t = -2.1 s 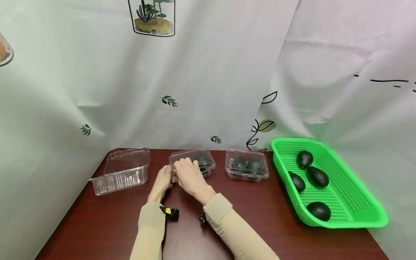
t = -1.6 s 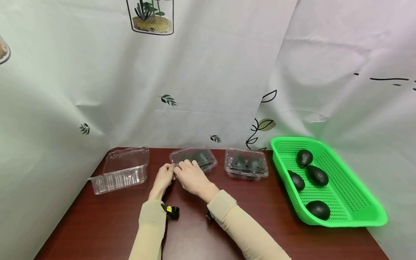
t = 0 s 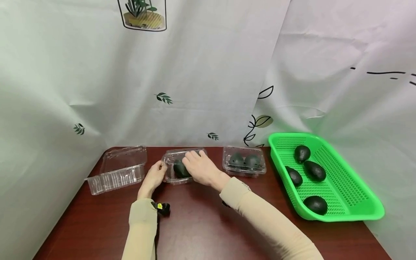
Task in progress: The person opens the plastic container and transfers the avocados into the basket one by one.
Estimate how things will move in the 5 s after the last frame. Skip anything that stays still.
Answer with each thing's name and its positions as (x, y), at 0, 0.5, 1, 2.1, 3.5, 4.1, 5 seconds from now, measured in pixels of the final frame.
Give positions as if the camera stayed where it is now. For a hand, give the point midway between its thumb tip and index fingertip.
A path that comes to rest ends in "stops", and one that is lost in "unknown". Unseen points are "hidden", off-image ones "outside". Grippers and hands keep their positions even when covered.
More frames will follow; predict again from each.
clear plastic clamshell container: (184, 166) (186, 165) (188, 158) stops
dark avocado: (181, 169) (181, 169) (181, 169) (181, 169) (181, 169) (177, 170) (183, 155)
right hand: (186, 166) (183, 149) (185, 130) (185, 127) (168, 163) (166, 170) (173, 156)

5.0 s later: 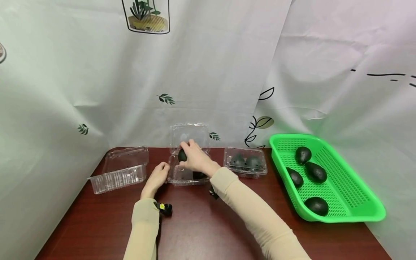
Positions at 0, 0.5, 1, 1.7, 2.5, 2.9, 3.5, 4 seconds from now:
dark avocado: (185, 155) (217, 137) (253, 130) (288, 137) (290, 154) (289, 157) (292, 160) (292, 160)
right hand: (175, 156) (209, 138) (246, 129) (284, 134) (284, 152) (283, 154) (285, 142) (264, 132)

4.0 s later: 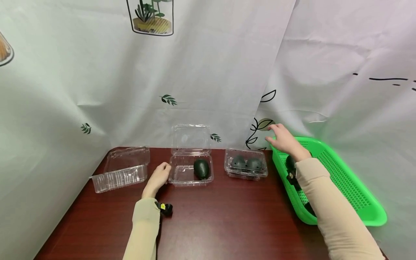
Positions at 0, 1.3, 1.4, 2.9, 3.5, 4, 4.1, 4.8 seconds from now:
dark avocado: (202, 169) (199, 169) (199, 169) (200, 158) (243, 142) (278, 146) (286, 148) (309, 174)
right hand: (265, 134) (191, 169) (190, 170) (191, 160) (234, 143) (271, 147) (279, 150) (301, 177)

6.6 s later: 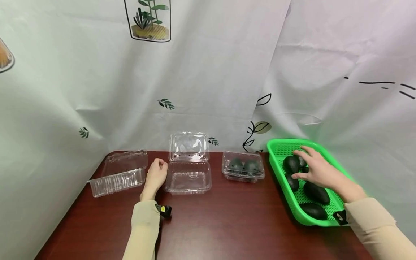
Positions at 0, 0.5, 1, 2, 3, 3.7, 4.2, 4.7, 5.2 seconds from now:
clear plastic clamshell container: (243, 166) (243, 166) (243, 166) (244, 166) (247, 167) (247, 174) (247, 172) (245, 171) (243, 171)
left hand: (160, 165) (176, 163) (199, 162) (218, 160) (222, 168) (221, 176) stops
right hand: (292, 166) (271, 162) (247, 169) (223, 175) (231, 178) (229, 185) (231, 172) (231, 182) (255, 181)

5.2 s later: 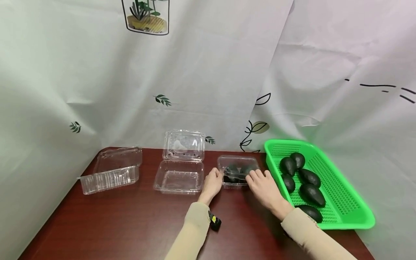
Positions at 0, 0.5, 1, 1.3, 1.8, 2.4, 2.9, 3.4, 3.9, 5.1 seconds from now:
clear plastic clamshell container: (239, 171) (240, 170) (239, 165) (239, 162) stops
dark avocado: (231, 173) (231, 173) (231, 173) (231, 173) (231, 173) (231, 173) (231, 173) (230, 175) (226, 173) (239, 156)
right hand: (251, 182) (256, 162) (249, 146) (247, 137) (242, 134) (236, 143) (229, 160) (223, 170) (220, 173) (235, 156)

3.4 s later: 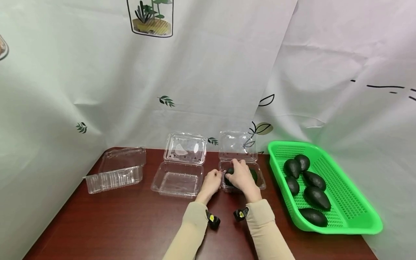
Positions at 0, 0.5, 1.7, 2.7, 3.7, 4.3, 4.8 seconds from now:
dark avocado: (233, 177) (229, 174) (242, 158) (298, 151) (300, 184) (302, 196) (302, 195)
right hand: (226, 172) (223, 174) (238, 157) (293, 152) (297, 186) (299, 200) (296, 198)

